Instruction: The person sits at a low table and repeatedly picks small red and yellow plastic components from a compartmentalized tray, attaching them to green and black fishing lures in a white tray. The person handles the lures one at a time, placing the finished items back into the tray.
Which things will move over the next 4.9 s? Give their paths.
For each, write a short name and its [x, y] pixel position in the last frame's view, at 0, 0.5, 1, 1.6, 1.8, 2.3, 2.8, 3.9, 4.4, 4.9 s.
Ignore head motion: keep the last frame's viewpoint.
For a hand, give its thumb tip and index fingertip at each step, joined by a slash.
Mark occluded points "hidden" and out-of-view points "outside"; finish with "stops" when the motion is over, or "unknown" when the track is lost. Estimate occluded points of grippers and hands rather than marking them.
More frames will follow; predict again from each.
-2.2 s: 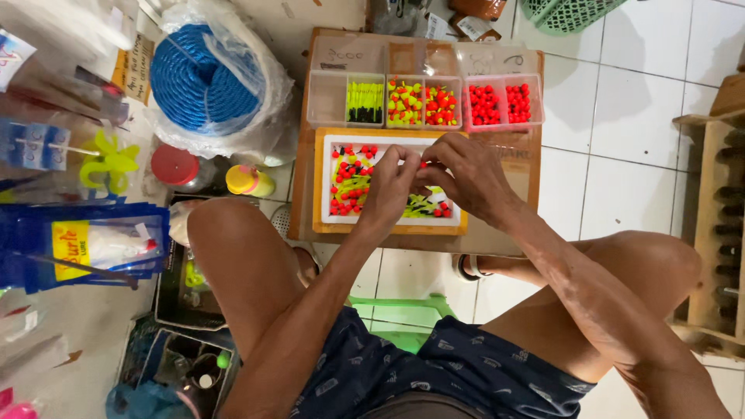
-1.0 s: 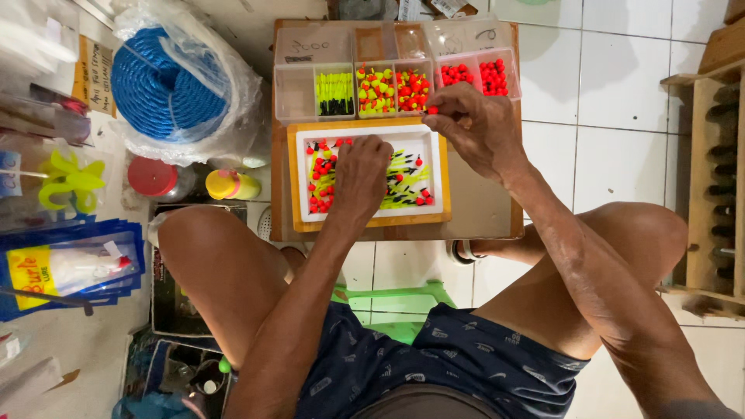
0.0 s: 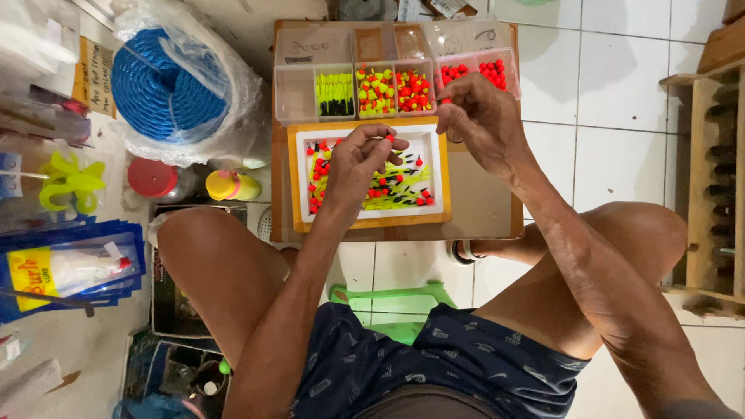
small red fishing float: [389, 137] [377, 130] [380, 134] [336, 110] [310, 106] [314, 107] [341, 116] [374, 134] stops
left hand: [389, 141]/[393, 135] [377, 137]/[379, 130] [380, 138]/[385, 131] [337, 118]/[340, 107] [313, 110]/[313, 103] [317, 113]/[319, 106] [342, 122]/[343, 114] [377, 140]/[378, 128] stops
right hand: [438, 110]/[441, 103] [442, 106]/[446, 107] [454, 93]/[453, 122] [453, 93]/[452, 129] [447, 98]/[448, 100] [451, 90]/[450, 104] [455, 90]/[454, 105] [452, 85]/[445, 110] [478, 59]/[470, 101] [508, 65]/[506, 66]

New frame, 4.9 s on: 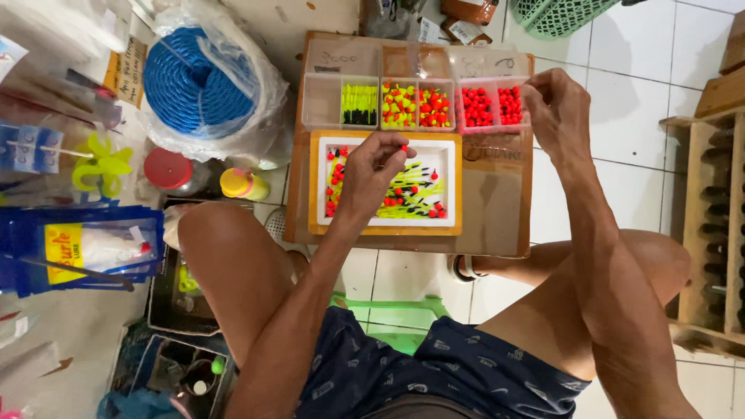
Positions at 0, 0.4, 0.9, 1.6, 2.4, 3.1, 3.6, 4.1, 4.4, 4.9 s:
small red fishing float: [404, 148] [411, 154] [416, 163] [458, 133] [468, 130] hidden hidden hidden hidden hidden
left hand: [402, 155]/[407, 143] [408, 159]/[413, 150] [414, 168]/[418, 150] [428, 187]/[437, 180] [427, 165]/[428, 167] [430, 207]/[435, 207] [430, 179]/[431, 187] [415, 162]/[427, 164] [430, 180]/[435, 182] [419, 170]/[429, 171]
right hand: [528, 92]/[527, 93] [540, 101]/[521, 85] [412, 175]/[409, 161] [450, 135]/[456, 132] [475, 112]/[473, 147] [451, 129]/[457, 141] [493, 99]/[493, 138] [499, 98]/[494, 131] [499, 95]/[497, 134] [504, 89]/[508, 132]

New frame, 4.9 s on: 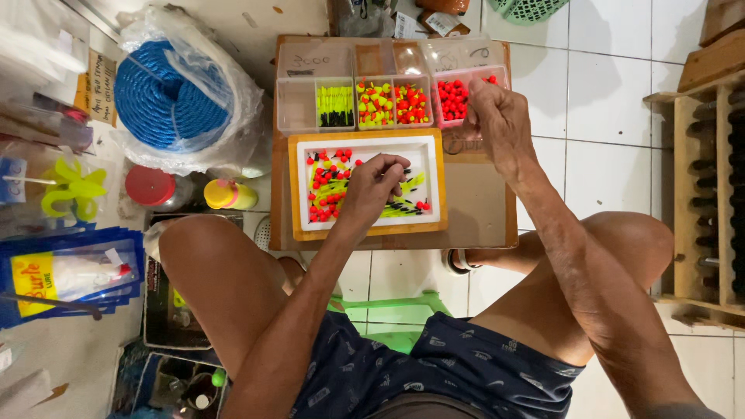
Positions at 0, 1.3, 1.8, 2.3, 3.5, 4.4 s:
right hand: [473, 82]/[482, 125] [503, 61]/[505, 105] [507, 81]/[510, 103] [450, 132]/[436, 115] [454, 100]/[457, 124] [498, 68]/[498, 110]

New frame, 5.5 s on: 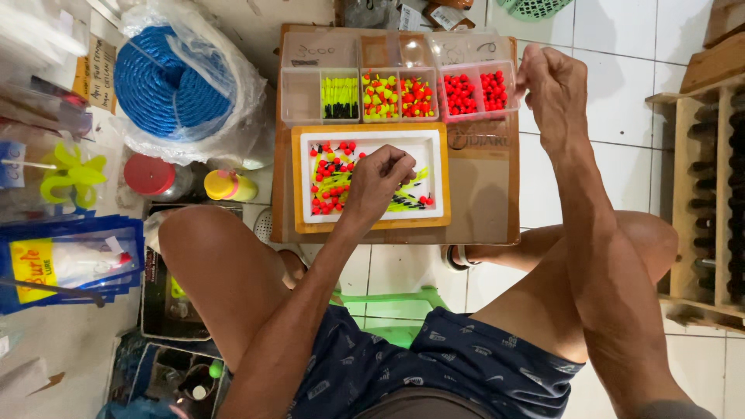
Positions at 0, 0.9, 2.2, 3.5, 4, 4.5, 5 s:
small red fishing float: hidden hidden hidden [403, 158] [406, 157] [452, 106] hidden
left hand: [410, 162]/[411, 171] [409, 159]/[404, 177] [402, 156]/[410, 155] [397, 154]/[404, 154] [399, 152]/[397, 152] [413, 178]/[419, 168] [415, 184]/[416, 179]
right hand: [527, 49]/[532, 90] [524, 49]/[531, 95] [520, 59]/[523, 99] [524, 86]/[513, 74] [400, 166]/[403, 155] [447, 109]/[448, 104] [448, 112]/[450, 111]

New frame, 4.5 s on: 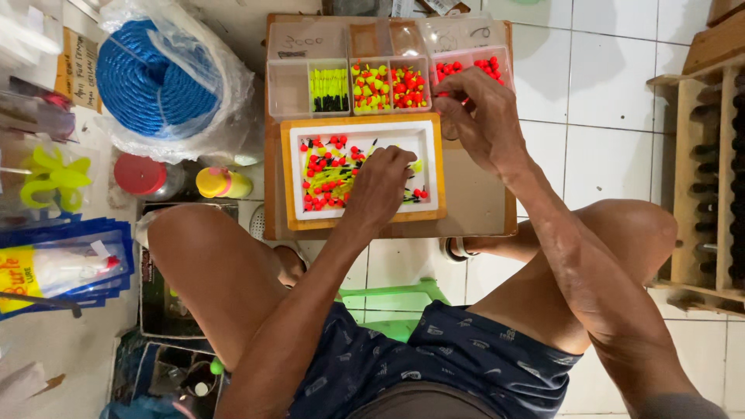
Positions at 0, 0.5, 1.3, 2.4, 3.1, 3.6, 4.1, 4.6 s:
left hand: [406, 171]/[411, 160] [408, 177]/[410, 171] [379, 135]/[382, 152] [375, 135]/[376, 154] [393, 151]/[396, 167] [350, 120]/[340, 128] [354, 123]/[353, 131] [354, 122]/[368, 140]
right hand: [437, 98]/[438, 93] [438, 102]/[440, 100] [463, 83]/[484, 115] [447, 95]/[454, 96] [496, 44]/[504, 92] [502, 39]/[511, 91] [499, 41]/[497, 81] [502, 44]/[501, 67]

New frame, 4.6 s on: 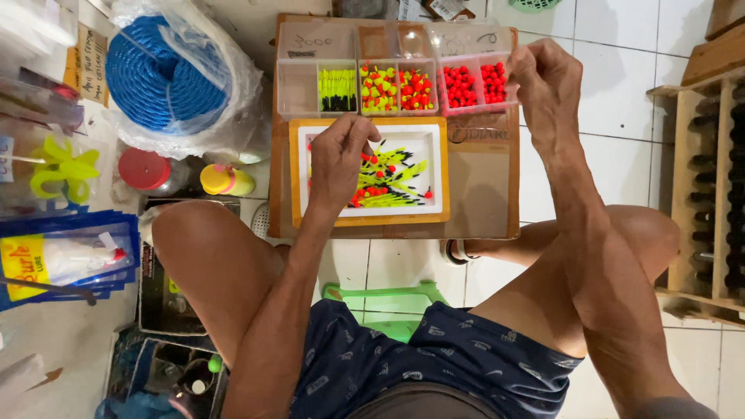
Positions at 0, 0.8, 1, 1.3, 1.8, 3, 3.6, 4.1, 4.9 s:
small red fishing float: hidden hidden hidden hidden hidden [396, 148] [400, 139] [431, 110] [439, 109]
left hand: [365, 122]/[378, 140] [375, 129]/[383, 144] [377, 130]/[384, 142] [385, 134]/[383, 140] [385, 135]/[384, 141] [388, 137]/[391, 141] [395, 143]/[397, 143] [392, 167]/[395, 154] [380, 170]/[401, 166]
right hand: [512, 49]/[511, 73] [520, 43]/[510, 86] [510, 54]/[516, 56] [519, 41]/[521, 91] [534, 38]/[524, 86] [396, 161]/[399, 144] [399, 141]/[391, 129] [427, 110]/[433, 108] [432, 110]/[435, 103]

